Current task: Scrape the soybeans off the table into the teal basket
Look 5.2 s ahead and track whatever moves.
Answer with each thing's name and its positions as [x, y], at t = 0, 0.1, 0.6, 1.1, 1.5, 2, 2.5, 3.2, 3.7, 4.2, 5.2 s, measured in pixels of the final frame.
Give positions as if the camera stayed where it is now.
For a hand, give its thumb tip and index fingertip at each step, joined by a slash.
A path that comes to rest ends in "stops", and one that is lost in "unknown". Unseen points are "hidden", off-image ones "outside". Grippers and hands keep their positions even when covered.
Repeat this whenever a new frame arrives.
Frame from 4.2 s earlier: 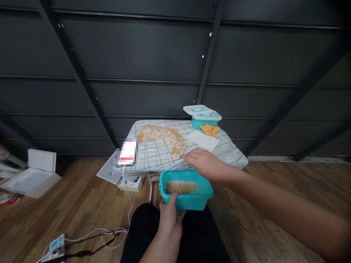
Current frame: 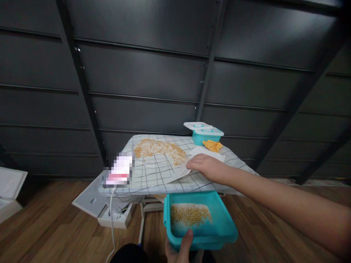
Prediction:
teal plastic basket: [199, 219] [198, 215] [197, 215] [194, 218] [194, 218] [193, 219] [193, 219] [194, 220] [195, 221] [193, 218] [191, 218]
white slotted scraper: [180, 172] [182, 172] [190, 171] [189, 166] [187, 174] [188, 183] [189, 195] [204, 172] [197, 190] [175, 179] [184, 161]
right hand: [192, 169]/[185, 170] [194, 170]/[187, 172] [205, 169]/[196, 170] [201, 165]/[192, 160] [203, 175]/[193, 172] [208, 188]/[197, 184] [213, 208]/[199, 201] [216, 168]/[207, 161] [212, 190]/[198, 177] [193, 179]/[181, 175] [198, 161]/[188, 156]

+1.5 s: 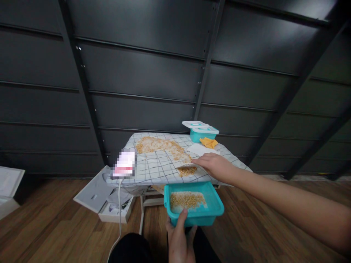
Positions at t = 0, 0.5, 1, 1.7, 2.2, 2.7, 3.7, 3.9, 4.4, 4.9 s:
white slotted scraper: [187, 166] [187, 173] [189, 181] [202, 164] [196, 177] [177, 169] [184, 155] [186, 163] [187, 175] [200, 160]
right hand: [201, 166]/[192, 164] [205, 176]/[195, 174] [209, 190]/[197, 186] [212, 160]/[204, 154] [208, 177]/[196, 167] [192, 169]/[182, 165] [196, 154]/[187, 151] [199, 160]/[188, 156] [204, 174]/[194, 173] [211, 158]/[202, 152]

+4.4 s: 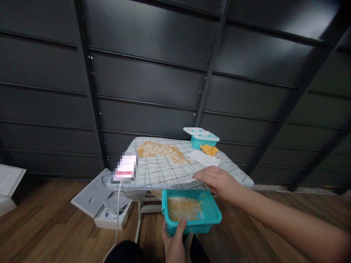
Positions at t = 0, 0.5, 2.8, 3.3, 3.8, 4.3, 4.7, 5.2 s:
white slotted scraper: [187, 180] [200, 166] [179, 154] [179, 167] [162, 163] [155, 170] [170, 170] [180, 173]
right hand: [203, 180]/[193, 179] [211, 165]/[202, 158] [190, 152]/[183, 149] [192, 164]/[183, 162] [173, 157]/[165, 156] [168, 163]/[160, 165] [184, 167]/[175, 170] [194, 171]/[185, 174]

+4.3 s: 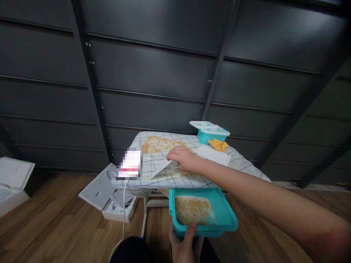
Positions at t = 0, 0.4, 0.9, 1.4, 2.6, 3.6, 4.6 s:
white slotted scraper: [162, 167] [179, 168] [190, 171] [198, 175] [196, 158] hidden [190, 155]
right hand: [176, 159]/[167, 162] [195, 164]/[185, 167] [206, 169]/[196, 172] [214, 172]/[205, 172] [206, 159]/[194, 149] unknown

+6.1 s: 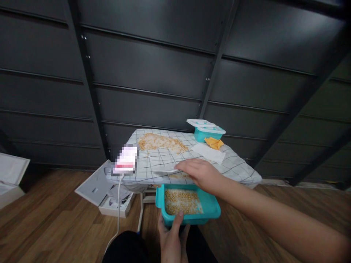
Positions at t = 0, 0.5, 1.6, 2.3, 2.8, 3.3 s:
white slotted scraper: [167, 172] [181, 181] [195, 171] [190, 188] [193, 163] [182, 186]
right hand: [187, 171]/[175, 170] [198, 179]/[188, 181] [202, 174]/[194, 172] [200, 184]/[191, 177] [202, 171]/[192, 164] [200, 194]/[189, 191]

